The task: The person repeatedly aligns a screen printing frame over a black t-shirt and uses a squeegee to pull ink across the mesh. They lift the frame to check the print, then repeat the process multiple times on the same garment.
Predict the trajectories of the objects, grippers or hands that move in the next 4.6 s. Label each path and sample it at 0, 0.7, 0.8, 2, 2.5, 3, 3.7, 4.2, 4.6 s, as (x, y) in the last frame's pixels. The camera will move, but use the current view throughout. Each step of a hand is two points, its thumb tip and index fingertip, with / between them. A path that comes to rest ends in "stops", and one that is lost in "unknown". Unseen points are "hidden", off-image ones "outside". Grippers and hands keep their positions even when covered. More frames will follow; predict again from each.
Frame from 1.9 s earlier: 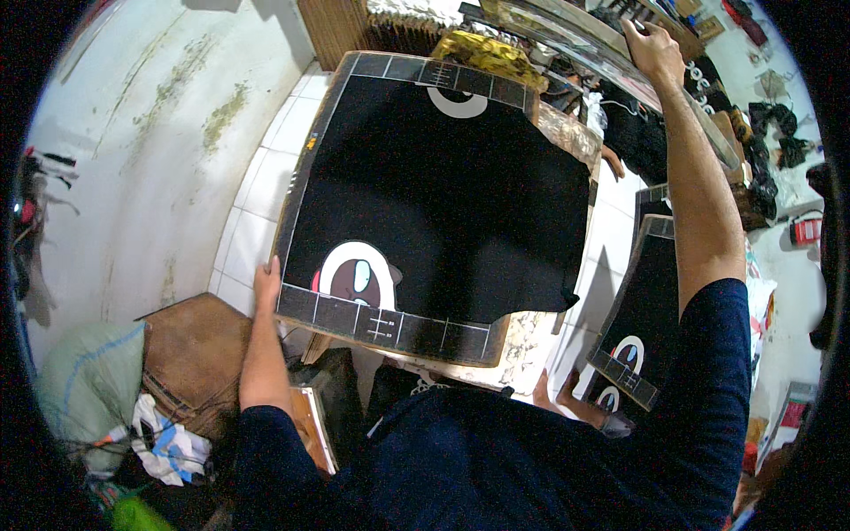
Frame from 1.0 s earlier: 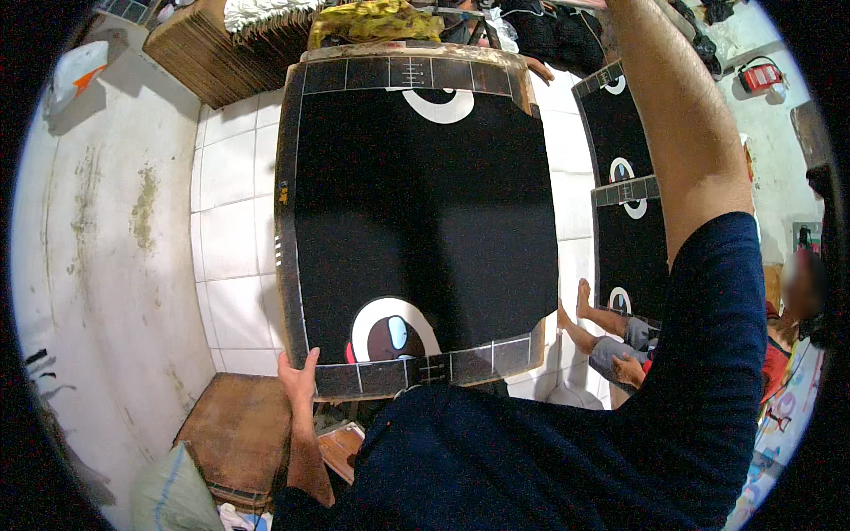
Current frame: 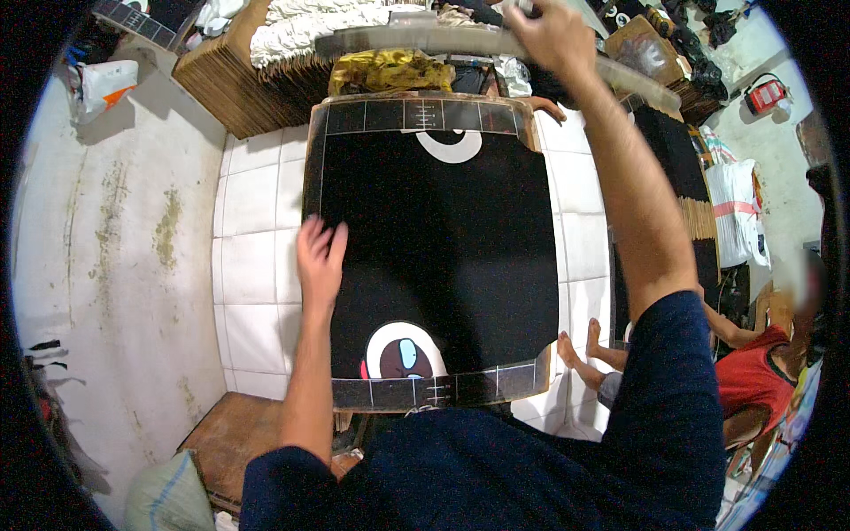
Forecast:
hinged screen printing frame: (498, 56) (465, 143) (465, 141) (450, 142) (456, 143) (457, 142) (450, 142) stops
small narrow squeegee: (523, 11) (476, 152) (472, 135) (470, 149) (473, 146) (471, 149) (485, 202) stops
wide squeegee: hidden (412, 87) (412, 87) (412, 87) (412, 87) (412, 87) (412, 87) (407, 89) (406, 141)
left hand: (332, 236)/(315, 225) (402, 234)/(352, 203) (403, 237)/(353, 203) (405, 238)/(358, 205) (404, 238)/(357, 205) (402, 239)/(357, 206) (407, 236)/(359, 204) (410, 236)/(361, 205) unknown
right hand: (507, 10)/(529, 13) (477, 167)/(476, 156) (474, 150)/(477, 140) (478, 157)/(476, 147) (482, 148)/(478, 140) (478, 154)/(477, 148) (450, 128)/(454, 103) (417, 102)/(415, 79) (427, 144)/(417, 138)

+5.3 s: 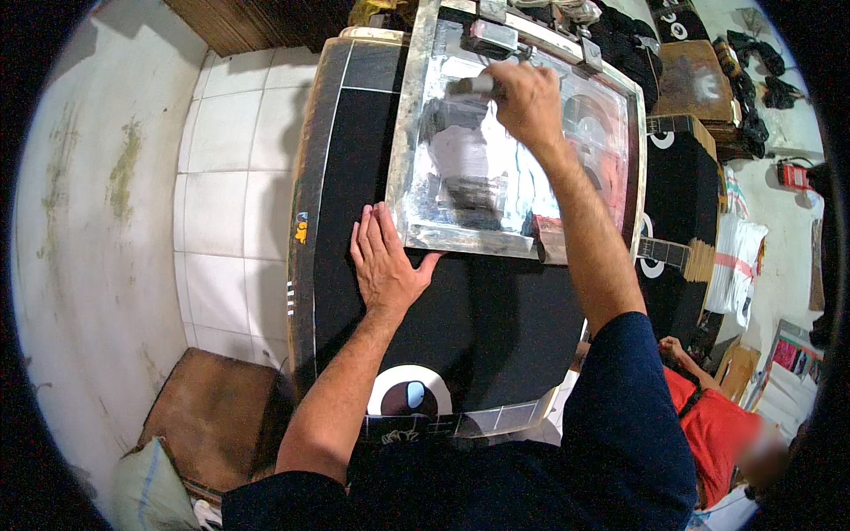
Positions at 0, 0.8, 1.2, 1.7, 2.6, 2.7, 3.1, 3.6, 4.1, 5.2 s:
small narrow squeegee: (551, 239) (551, 239) (551, 239) (551, 239) (551, 239) (551, 239) (551, 239) (551, 239) (551, 239) (534, 95)
wide squeegee: (483, 86) (494, 113) (487, 70) (479, 76) (477, 151) (484, 125) (484, 125) (472, 161) (480, 33) (485, 46)
left hand: (434, 252)/(382, 203) (435, 253)/(382, 205) (435, 249)/(380, 201) (436, 250)/(379, 203) (428, 241)/(378, 197) (438, 244)/(383, 203) (438, 244)/(386, 204) (435, 246)/(388, 206) (434, 247)/(383, 207) (429, 247)/(363, 206)
right hand: (496, 93)/(486, 76) (500, 124)/(508, 113) (493, 87)/(494, 68) (494, 85)/(489, 69) (500, 163)/(489, 146) (507, 139)/(496, 116) (489, 142)/(496, 109) (486, 170)/(489, 151) (486, 48)/(497, 17) (534, 104)/(536, 85)

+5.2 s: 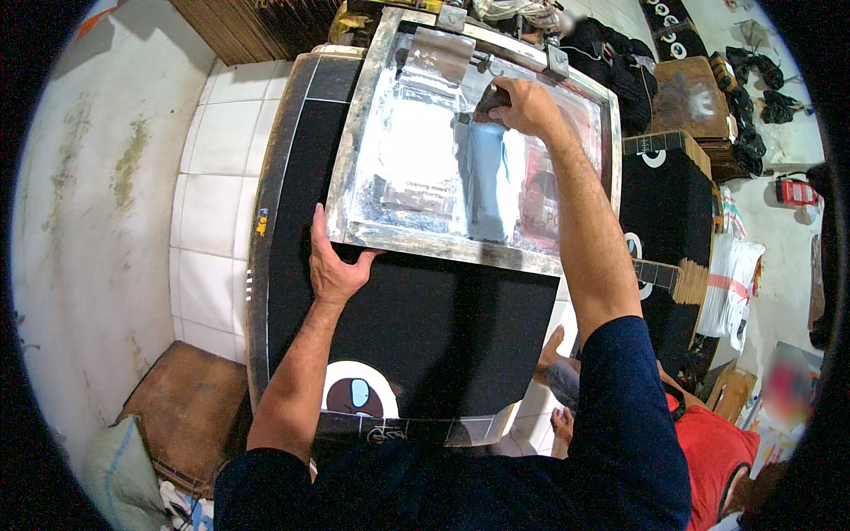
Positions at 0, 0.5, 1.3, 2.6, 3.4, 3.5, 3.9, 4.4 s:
hinged screen printing frame: (478, 149) (480, 151) (568, 0) outside (607, 11) stops
small narrow squeegee: (493, 102) (500, 226) (696, 15) outside outside outside outside outside
black printed t-shirt on board: hidden hidden hidden (245, 247) (342, 322) (340, 298) (366, 254) (366, 245)
left hand: (380, 248)/(317, 205) (376, 241)/(320, 197) (258, 309)/(258, 317) (204, 313)/(199, 305) (481, 461)/(494, 446) (492, 438)/(500, 419) (274, 335)/(240, 325) (212, 351)/(229, 361)
right hand: (493, 112)/(495, 92) (503, 238)/(504, 220) (692, 8)/(709, 23) outside outside outside outside outside

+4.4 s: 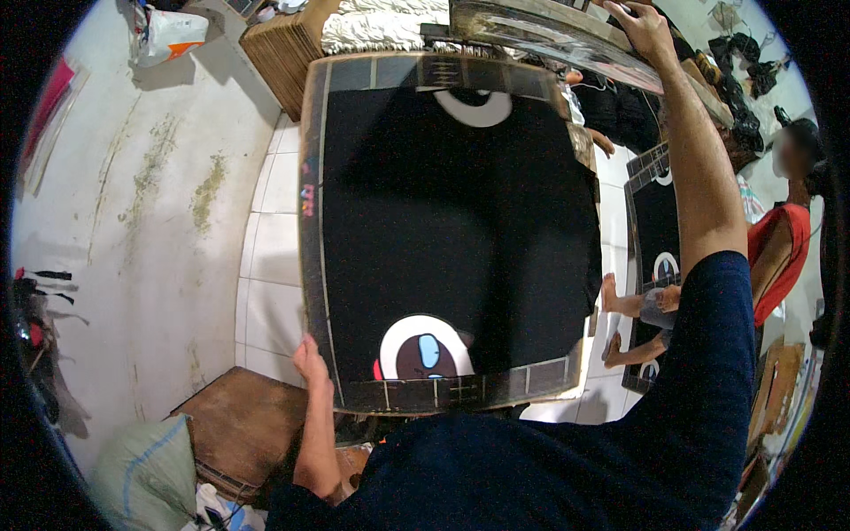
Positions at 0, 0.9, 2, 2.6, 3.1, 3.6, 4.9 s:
hinged screen printing frame: (584, 46) (595, 49) (579, 87) (533, 154) (525, 150) (522, 148) (507, 147)
small narrow squeegee: (622, 9) hidden (616, 67) (544, 171) (541, 162) (538, 161) (545, 208)
wide squeegee: (490, 97) (490, 97) (490, 97) (490, 97) (490, 97) (490, 97) (492, 122)
black printed t-shirt on board: (452, 236) (481, 261) stops
left hand: (305, 332)/(320, 344) (373, 347)/(345, 336) (427, 227)/(393, 203) (466, 229)/(421, 193) (467, 234)/(425, 194) (466, 236)/(426, 194) (475, 233)/(433, 195)
right hand: (611, 5)/(624, 11) (609, 0)/(619, 11) (598, 60)/(612, 60) (542, 182)/(543, 175) (545, 171)/(545, 164) (545, 173)/(546, 165) (499, 134)/(500, 118)

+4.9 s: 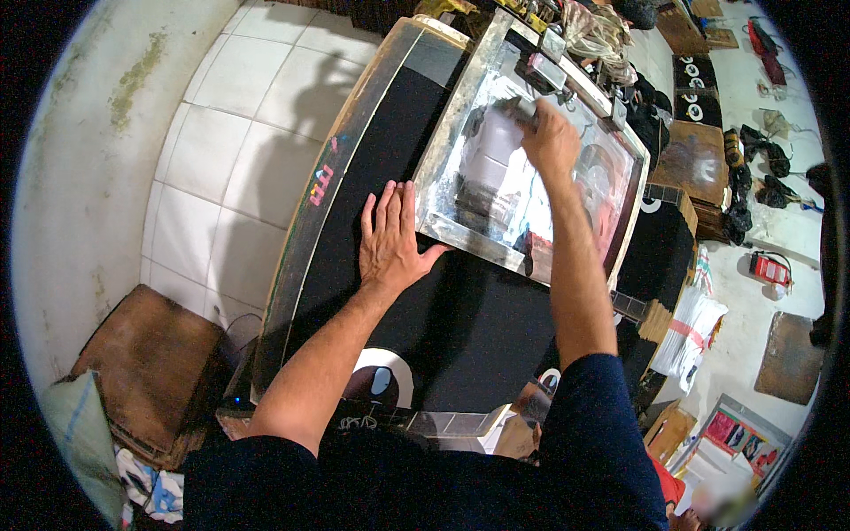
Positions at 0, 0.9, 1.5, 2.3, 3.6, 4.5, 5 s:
hinged screen printing frame: (531, 159) (541, 164) (538, 156) (540, 160) (539, 175) (550, 177) (666, 182)
small narrow squeegee: (539, 256) (539, 256) (539, 256) (539, 256) (570, 139) (569, 227) (700, 229)
wide squeegee: (523, 112) (502, 161) (527, 130) (537, 72) (543, 81) (543, 81) hidden
left hand: (442, 245)/(406, 182) (433, 233)/(413, 174) (440, 242)/(419, 187) (437, 242)/(404, 185) (425, 242)/(384, 186) (435, 238)/(403, 184) (574, 168)/(526, 37)
right hand: (522, 126)/(534, 109) (507, 180)/(513, 164) (521, 147)/(537, 123) (530, 85)/(544, 60) (562, 145)/(572, 128) (563, 234)/(568, 218) (690, 209)/(694, 211)

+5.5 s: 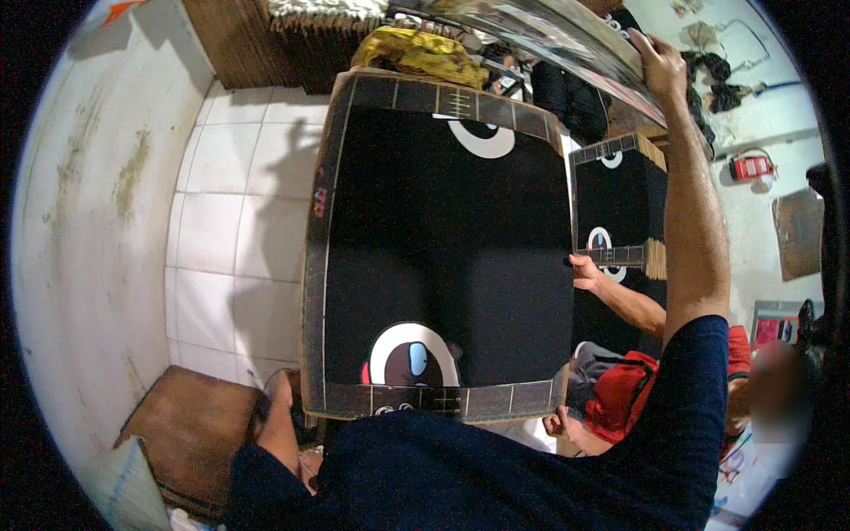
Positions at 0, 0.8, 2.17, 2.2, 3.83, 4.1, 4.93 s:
hinged screen printing frame: (571, 46) (544, 38) (565, 67) (563, 68) (584, 75) (582, 72) (583, 37)
small narrow squeegee: (640, 38) (637, 25) (597, 29) (598, 31) hidden hidden hidden
black printed t-shirt on board: hidden (291, 276) (368, 254) (368, 254) (432, 271) (431, 263) (435, 248)
left hand: (280, 365)/(293, 367) (263, 377)/(259, 379) (325, 342)/(290, 334) (283, 334)/(247, 336) (305, 364)/(280, 357) (305, 356)/(270, 341) (342, 274)/(309, 252)
right hand: (632, 33)/(638, 37) (630, 18)/(634, 19) (593, 26)/(604, 26) (594, 27)/(606, 27) (621, 27)/(623, 30) (624, 14)/(627, 20) outside/(635, 6)

